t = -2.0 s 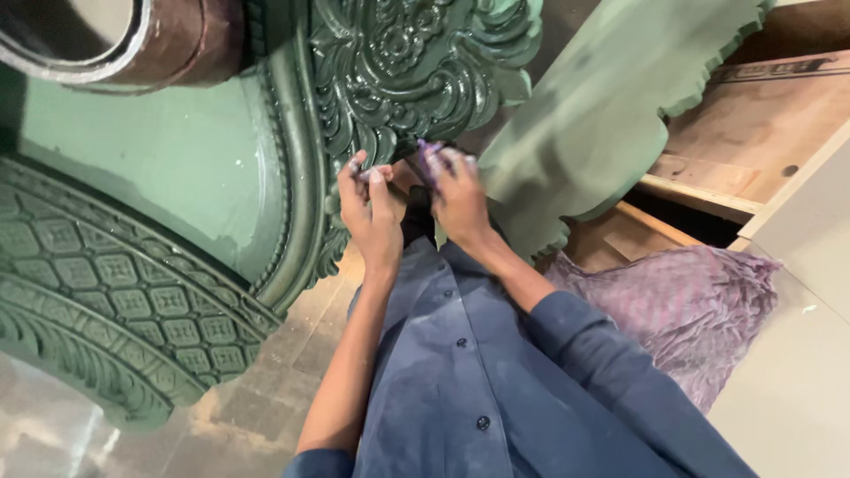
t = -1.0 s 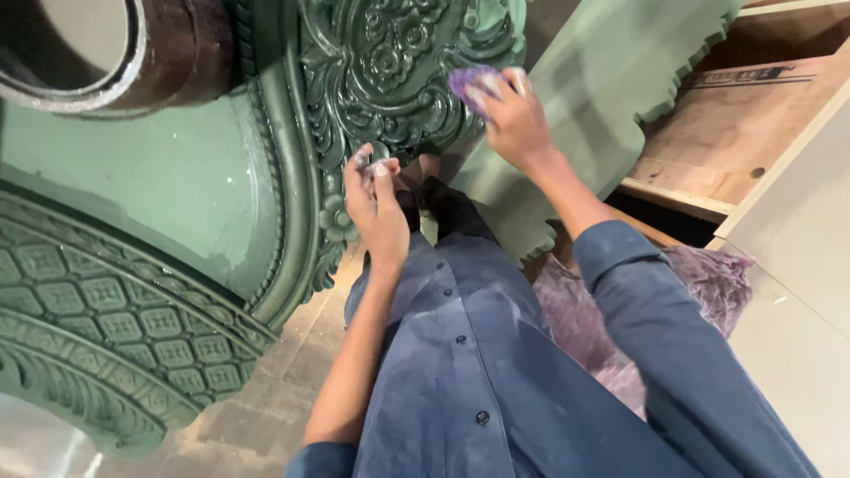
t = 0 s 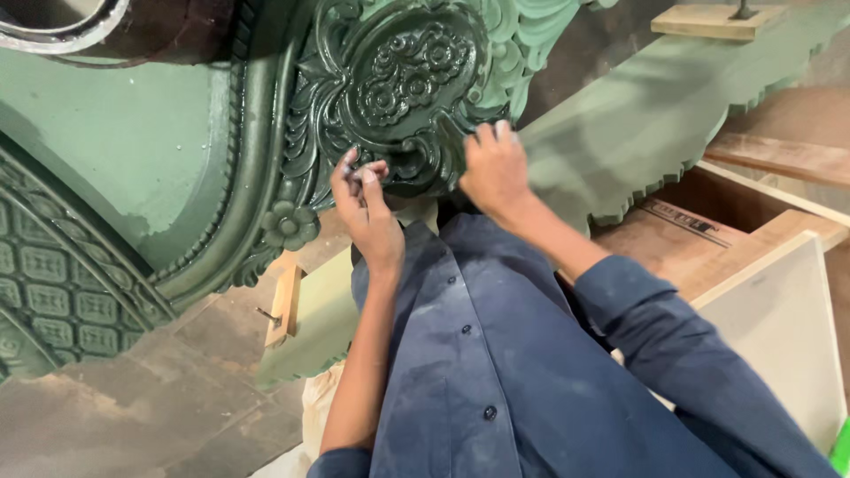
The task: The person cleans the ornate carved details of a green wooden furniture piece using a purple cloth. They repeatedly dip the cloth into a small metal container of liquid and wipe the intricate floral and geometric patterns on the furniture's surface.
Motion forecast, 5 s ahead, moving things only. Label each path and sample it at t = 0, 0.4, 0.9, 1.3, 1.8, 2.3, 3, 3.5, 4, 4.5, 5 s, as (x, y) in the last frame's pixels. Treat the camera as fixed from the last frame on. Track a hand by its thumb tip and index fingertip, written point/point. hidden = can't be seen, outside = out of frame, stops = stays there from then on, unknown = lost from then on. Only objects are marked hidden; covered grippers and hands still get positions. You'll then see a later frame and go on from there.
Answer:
small purple striped cloth: (471, 140) (503, 147) (517, 134) (508, 124) (513, 121) (500, 129) (497, 128) (486, 133) (450, 106) (474, 73) (520, 138)
left hand: (366, 174)/(353, 152) (375, 172)/(361, 151) (370, 170)/(353, 149) (358, 180)/(339, 162) (342, 182)/(321, 167) (331, 189)/(310, 175) (334, 180)/(311, 165) (338, 173)/(315, 156) (340, 170)/(318, 152) (344, 168)/(322, 149) (356, 164)/(336, 144)
right hand: (475, 165)/(473, 148) (506, 156)/(500, 133) (508, 141)/(501, 118) (507, 120)/(496, 115) (522, 129)/(498, 118) (497, 133)/(496, 121) (510, 139)/(497, 124) (496, 143)/(480, 122) (454, 112)/(445, 90) (478, 80)/(470, 71) (522, 158)/(514, 126)

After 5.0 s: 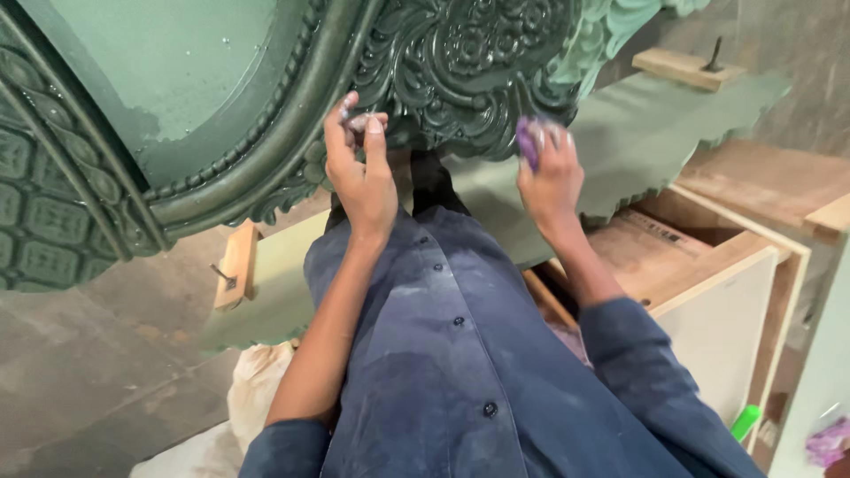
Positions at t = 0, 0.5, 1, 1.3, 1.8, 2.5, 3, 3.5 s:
small purple striped cloth: (529, 139) (540, 137) (587, 170) (507, 42) outside outside hidden hidden
left hand: (371, 121)/(352, 94) (382, 125)/(366, 96) (415, 128)/(408, 105) (488, 61)/(487, 43) outside outside unknown
right hand: (525, 160)/(527, 126) (542, 158)/(541, 133) (619, 162)/(599, 144) outside outside outside unknown

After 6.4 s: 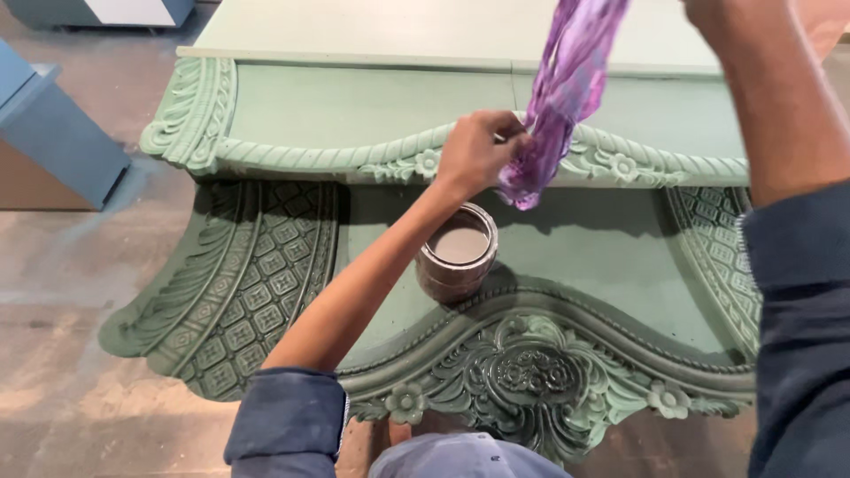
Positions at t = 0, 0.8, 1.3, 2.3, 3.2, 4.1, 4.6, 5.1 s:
small purple striped cloth: (564, 93) hidden hidden (544, 214) (457, 237) (460, 264) (483, 270) (502, 262)

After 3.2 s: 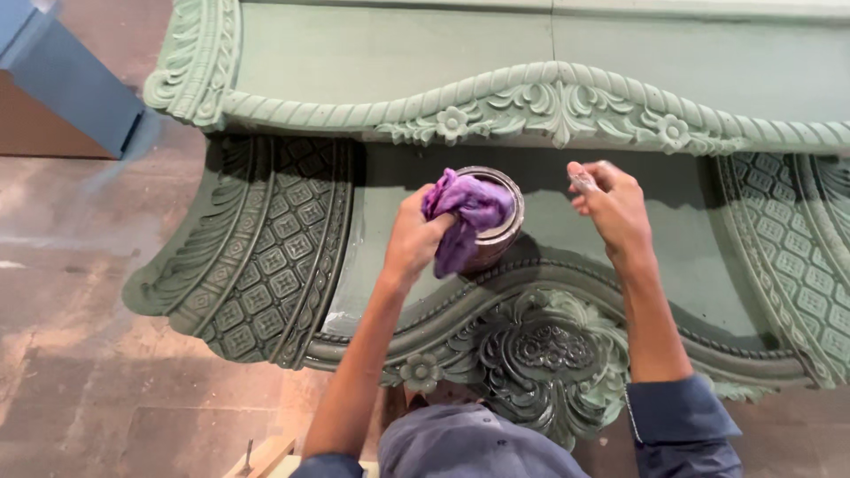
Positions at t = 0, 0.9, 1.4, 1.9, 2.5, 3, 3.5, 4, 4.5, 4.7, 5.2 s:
small purple striped cloth: (465, 215) (467, 242) (491, 248) (512, 242) (494, 239) (495, 254) (501, 251) (510, 267) (525, 222) (483, 211) (487, 223)
left hand: (465, 218)/(465, 198) (466, 236)/(463, 221) (496, 256)/(477, 230) (489, 242)/(477, 225) (499, 254)/(467, 219) (496, 263)/(480, 236) (488, 259)/(479, 244) (499, 260)/(495, 251) (458, 250)/(459, 247) (442, 249)/(451, 248) (451, 234)/(457, 231)
right hand: (559, 176)/(557, 177) (515, 220)/(517, 203) (510, 226)/(502, 228) (519, 226)/(516, 215) (549, 231)/(508, 218) (517, 237)/(506, 227) (534, 254)/(520, 223) (513, 266)/(512, 241) (518, 233)/(521, 201) (494, 214)/(481, 191) (497, 223)/(489, 197)

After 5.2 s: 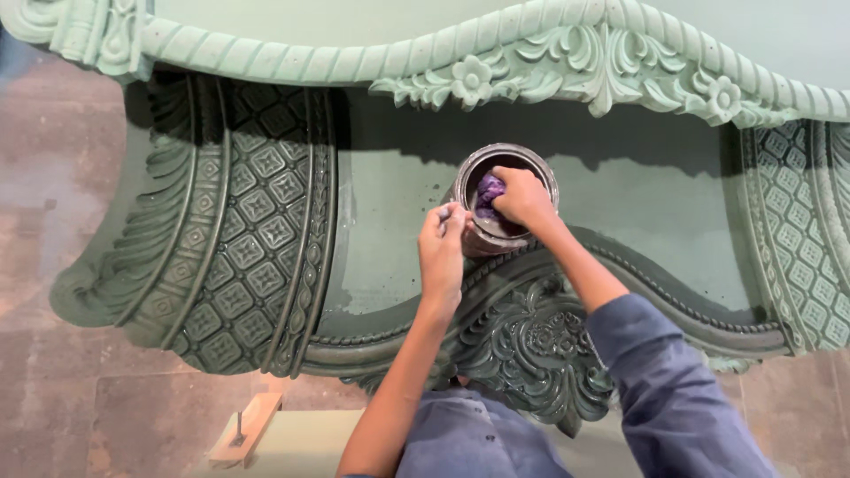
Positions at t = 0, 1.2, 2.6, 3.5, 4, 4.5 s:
small purple striped cloth: (490, 194) (520, 195) (525, 179) (561, 197) (529, 187) (517, 182)
left hand: (458, 211)/(464, 206) (501, 187)/(505, 185) (496, 171)/(495, 168) (515, 171)/(506, 164) (500, 170)/(509, 173) (495, 168)/(507, 173)
right hand: (502, 195)/(495, 165) (520, 202)/(525, 177) (521, 177)/(523, 153) (561, 191)/(564, 174) (546, 179)/(542, 166) (536, 170)/(532, 160)

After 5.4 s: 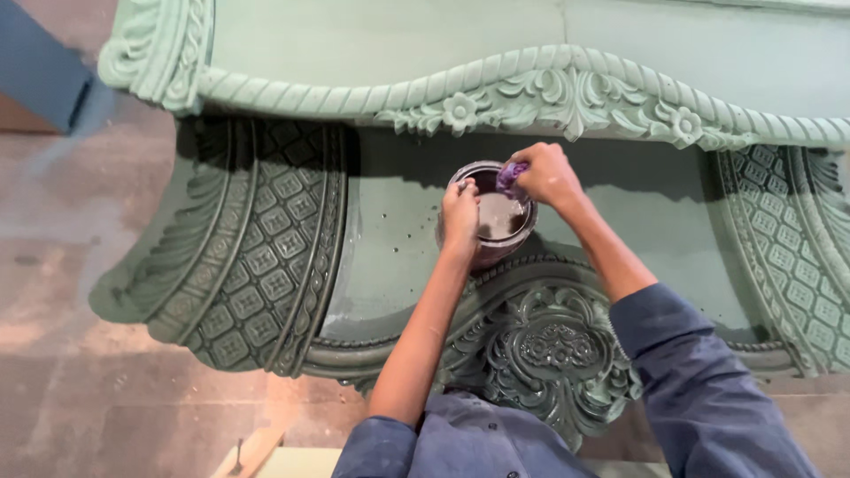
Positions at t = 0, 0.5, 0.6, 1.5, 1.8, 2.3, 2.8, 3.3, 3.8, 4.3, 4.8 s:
small purple striped cloth: (513, 179) (488, 184) (478, 193) (521, 205) (510, 202) (511, 205) (520, 208) (499, 193) (494, 193) (497, 190) (490, 183)
left hand: (472, 185)/(476, 182) (458, 175)/(464, 175) (452, 176)/(458, 175) (516, 200)/(499, 190) (504, 202)/(489, 187) (499, 209)/(482, 185) (511, 200)/(510, 194) (502, 189)/(489, 183) (488, 184)/(486, 190) (497, 189)/(473, 183) (488, 193)/(479, 187)
right hand: (519, 177)/(505, 163) (486, 192)/(481, 166) (475, 204)/(476, 176) (534, 189)/(526, 189) (529, 202)/(538, 180) (507, 219)/(514, 186) (523, 215)/(529, 188) (515, 186)/(508, 182) (509, 184)/(500, 184) (505, 182)/(504, 175) (534, 192)/(527, 191)

